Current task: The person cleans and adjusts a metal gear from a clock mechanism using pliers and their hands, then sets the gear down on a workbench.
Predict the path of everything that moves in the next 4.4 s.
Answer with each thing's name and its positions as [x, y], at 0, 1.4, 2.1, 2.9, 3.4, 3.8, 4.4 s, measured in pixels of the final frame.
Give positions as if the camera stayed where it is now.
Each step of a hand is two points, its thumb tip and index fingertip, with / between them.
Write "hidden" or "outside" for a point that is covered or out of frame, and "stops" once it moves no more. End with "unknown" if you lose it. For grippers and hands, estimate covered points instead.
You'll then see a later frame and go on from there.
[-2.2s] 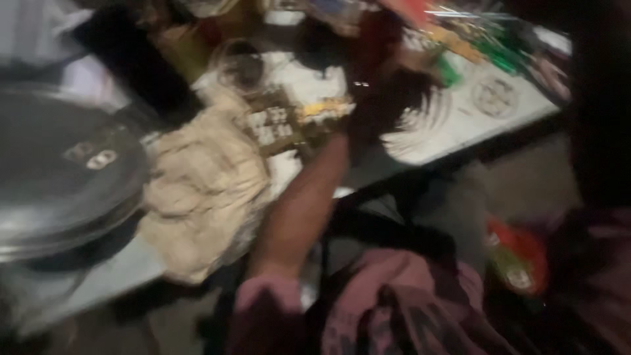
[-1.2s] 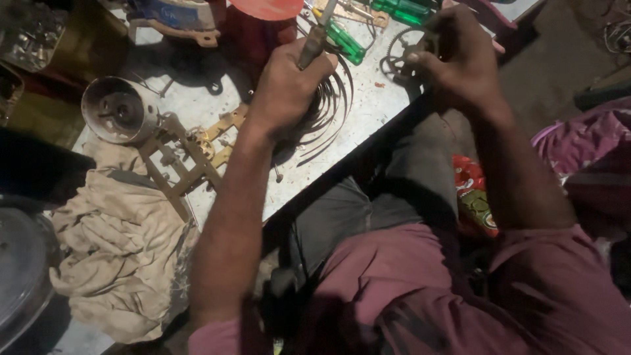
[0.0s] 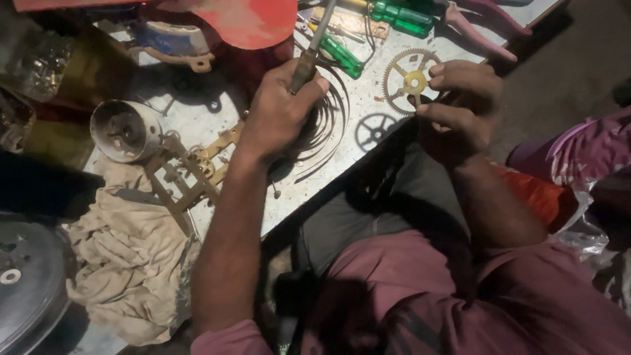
spoked brass gear: [414, 83] [398, 60] [406, 66] stops
orange-handled needle-nose pliers: [307, 64] [329, 76] [324, 72] [331, 82] [336, 92] [331, 93] [337, 98]
small metal gear shaft: hidden hidden [372, 72] [370, 111] stops
left hand: [325, 82]/[313, 93] [338, 93]/[322, 84] [325, 89]/[308, 77] [354, 108]/[323, 83] [359, 118]/[341, 83] [359, 115]/[349, 91] [366, 122]/[354, 97]
right hand: [407, 105]/[423, 109] [407, 51]/[421, 30] [391, 83]/[381, 94] [373, 118]/[383, 109] [371, 125]/[378, 109] [370, 123]/[380, 110] [375, 117]/[367, 107]

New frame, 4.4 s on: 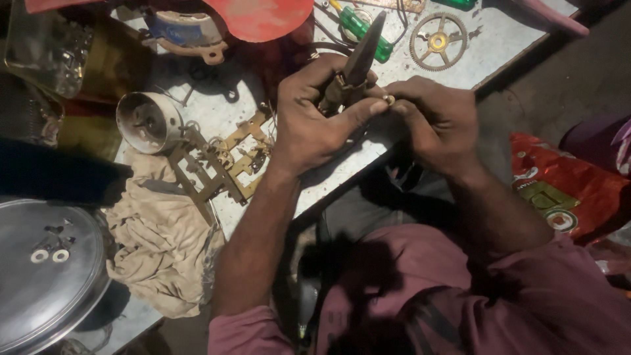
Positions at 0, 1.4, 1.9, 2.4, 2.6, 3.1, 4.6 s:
spoked brass gear: [438, 41] [438, 41] [438, 41] [444, 38] [456, 52] [430, 130] [430, 146]
orange-handled needle-nose pliers: [347, 83] [328, 45] [345, 55] [372, 63] [374, 65] [378, 74] [378, 74]
left hand: [382, 108]/[369, 80] [345, 68]/[349, 49] [357, 62]/[350, 48] [377, 78]/[367, 53] [377, 75]/[365, 52] [419, 115]/[418, 73] [426, 173]/[420, 146]

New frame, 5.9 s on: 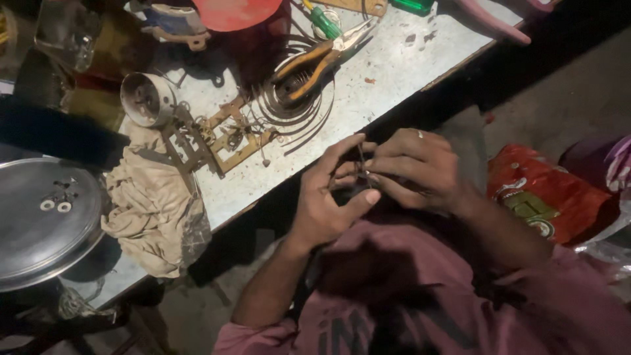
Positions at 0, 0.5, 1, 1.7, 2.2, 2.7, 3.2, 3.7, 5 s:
spoked brass gear: [362, 168] [319, 166] [321, 142] [329, 162] [332, 177] [331, 188] [333, 190] [339, 194] [345, 196]
pink-handled pliers: [493, 14] [519, 16] [545, 19] [404, 176] [410, 183] [415, 193] [414, 201] [407, 198] [401, 222]
left hand: [376, 194]/[360, 137] [323, 184]/[312, 130] [326, 166]/[309, 106] [342, 186]/[326, 132] [338, 206]/[334, 154] [337, 219]/[346, 174] [342, 216]/[350, 176] [357, 223]/[339, 153] [350, 226]/[345, 172]

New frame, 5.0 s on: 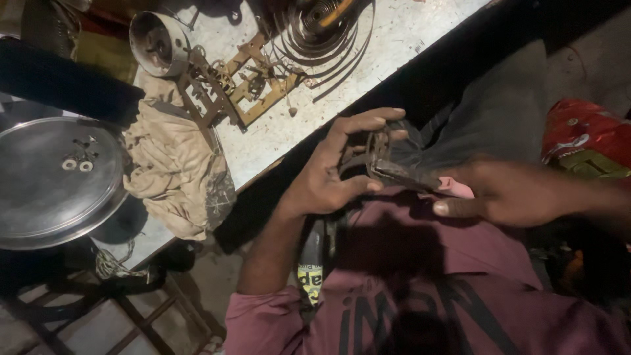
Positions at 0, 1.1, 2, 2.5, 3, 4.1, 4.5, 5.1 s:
spoked brass gear: [379, 154] [380, 159] [388, 152] [379, 151] [373, 150] [383, 162] [379, 162] [354, 104]
pink-handled pliers: [437, 184] [433, 192] [422, 198] [411, 196] [404, 191] [414, 200] [412, 208] [444, 156]
left hand: [383, 188]/[381, 126] [393, 195]/[380, 134] [369, 160]/[396, 118] [359, 148]/[397, 117] [349, 141]/[388, 121] [365, 138]/[408, 141] [359, 129]/[411, 157] [311, 77]/[369, 70]
right hand: [436, 209]/[435, 202] [424, 214]/[418, 208] [423, 210]/[410, 192] [415, 211]/[410, 198] [411, 196]/[406, 186] [433, 236]/[414, 223] [459, 245]/[416, 204] [439, 187]/[434, 189]

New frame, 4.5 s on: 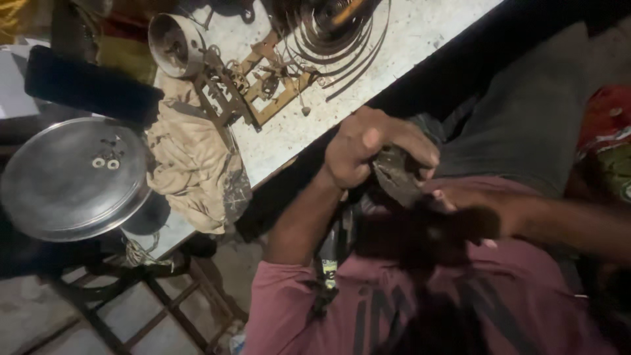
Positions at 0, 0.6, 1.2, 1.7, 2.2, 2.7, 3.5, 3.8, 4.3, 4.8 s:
spoked brass gear: [392, 164] [366, 100] [356, 78] [345, 82] [342, 81] [339, 93] [362, 128] [357, 145] [332, 93] [341, 94]
pink-handled pliers: [426, 203] [438, 161] outside outside outside [404, 148] [400, 166] [413, 181] [383, 155] [374, 163]
left hand: [372, 129]/[426, 157] [321, 71]/[383, 63] [327, 69]/[372, 30] [322, 70]/[364, 35] [316, 73]/[360, 38] [323, 103]/[358, 60] [351, 141]/[392, 104] [343, 150]/[387, 141] [292, 96]/[333, 73] [317, 103]/[352, 78]
right hand: [474, 242]/[430, 199] [455, 185]/[450, 186] outside outside outside [434, 171]/[440, 155] [429, 188]/[454, 215] [445, 195]/[461, 213] [420, 175]/[414, 187] [411, 178]/[420, 195]

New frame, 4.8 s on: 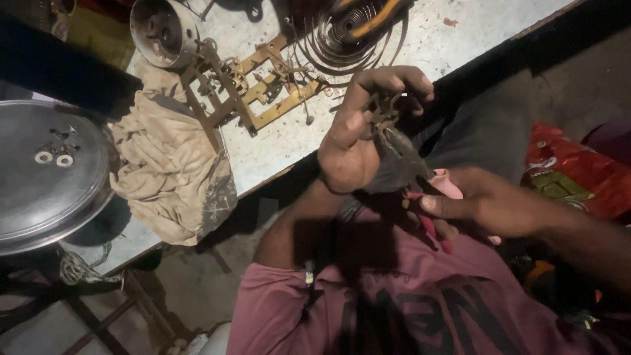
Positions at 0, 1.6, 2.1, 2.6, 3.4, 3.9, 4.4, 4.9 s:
spoked brass gear: [383, 110] [376, 103] [362, 107] [364, 104] [373, 106] stops
pink-handled pliers: [426, 181] outside hidden hidden outside stops
left hand: [357, 116]/[394, 96] [404, 135]/[373, 51] [391, 140]/[353, 65] [393, 143]/[356, 69] [394, 145]/[369, 73] [396, 144]/[373, 71] [393, 146]/[369, 70] [395, 143]/[370, 65]
right hand: [420, 198]/[422, 215] outside unknown

